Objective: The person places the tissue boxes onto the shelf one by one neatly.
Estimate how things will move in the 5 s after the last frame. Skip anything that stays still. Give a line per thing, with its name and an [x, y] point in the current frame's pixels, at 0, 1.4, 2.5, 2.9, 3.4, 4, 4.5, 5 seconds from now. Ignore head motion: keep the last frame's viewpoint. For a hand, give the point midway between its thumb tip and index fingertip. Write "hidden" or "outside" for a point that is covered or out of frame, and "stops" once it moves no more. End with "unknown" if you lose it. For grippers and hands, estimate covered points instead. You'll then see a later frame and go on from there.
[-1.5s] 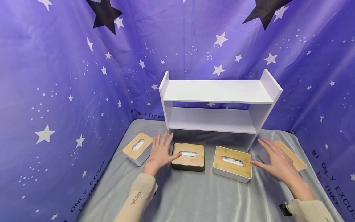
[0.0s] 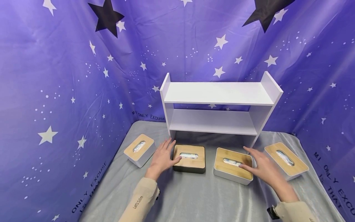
left hand: [180, 150] [181, 156] [181, 158] [180, 158] [179, 158] [179, 160] stops
right hand: [245, 157] [220, 160] [205, 160] [204, 162] [204, 164] stops

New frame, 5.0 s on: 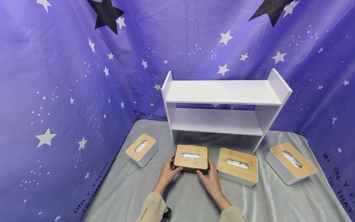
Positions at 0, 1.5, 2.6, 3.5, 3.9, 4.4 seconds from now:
dark green tissue box with wooden lid: [191, 158] [191, 151] [194, 143] [196, 136] [196, 134] [196, 132]
left hand: [181, 162] [179, 154] [182, 145] [183, 138] [183, 136] [184, 134]
right hand: [206, 166] [208, 160] [215, 150] [217, 143] [217, 140] [216, 137]

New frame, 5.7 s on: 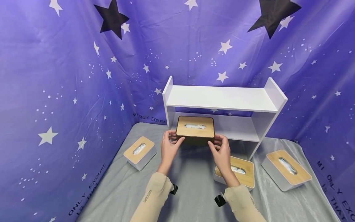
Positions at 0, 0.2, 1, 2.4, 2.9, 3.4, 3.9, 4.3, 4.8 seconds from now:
dark green tissue box with wooden lid: [195, 131] [195, 129] [194, 126] [193, 123] stops
left hand: [182, 135] [182, 135] [183, 134] [184, 133] [184, 134] [186, 139] [187, 145] [191, 150] [197, 155]

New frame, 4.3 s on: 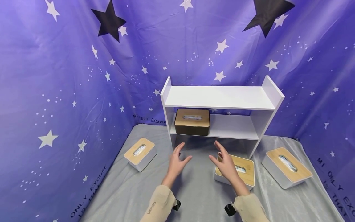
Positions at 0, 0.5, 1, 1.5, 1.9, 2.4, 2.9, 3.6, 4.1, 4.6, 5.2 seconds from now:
left hand: [191, 150] [197, 155] [203, 158] [209, 161] [213, 163] [217, 166] [219, 168] [221, 170] stops
right hand: [216, 149] [220, 154] [227, 158] [239, 161] [247, 165] [252, 167] [255, 171] [256, 176] [252, 178] stops

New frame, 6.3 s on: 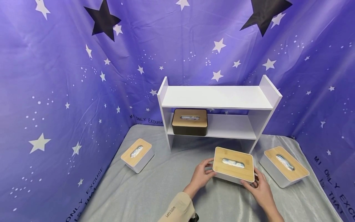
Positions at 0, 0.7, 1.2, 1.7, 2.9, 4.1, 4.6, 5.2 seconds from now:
white tissue box with bamboo lid: [234, 166] [234, 161] [234, 158] [235, 156] [235, 151] [235, 142] [234, 139] [234, 136]
left hand: [219, 167] [218, 163] [218, 160] [218, 158] [217, 153] [219, 146] [218, 143] [219, 143]
right hand: [251, 174] [253, 169] [254, 166] [255, 164] [256, 159] [256, 149] [255, 149] [256, 146]

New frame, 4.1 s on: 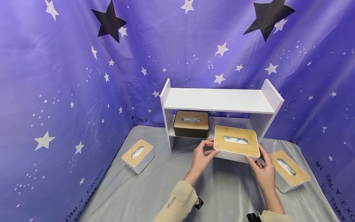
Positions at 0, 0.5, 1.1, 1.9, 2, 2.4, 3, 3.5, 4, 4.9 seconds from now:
white tissue box with bamboo lid: [236, 144] [236, 141] [235, 138] [235, 134] [235, 135] [235, 132] [235, 130] [234, 128] stops
left hand: [220, 148] [219, 145] [221, 145] [220, 145] [220, 145] [220, 145] [220, 144] [221, 142] [222, 141] [223, 148]
right hand: [257, 152] [256, 152] [257, 149] [257, 148] [257, 149] [256, 148] [253, 145] [250, 144] [249, 142] [254, 151]

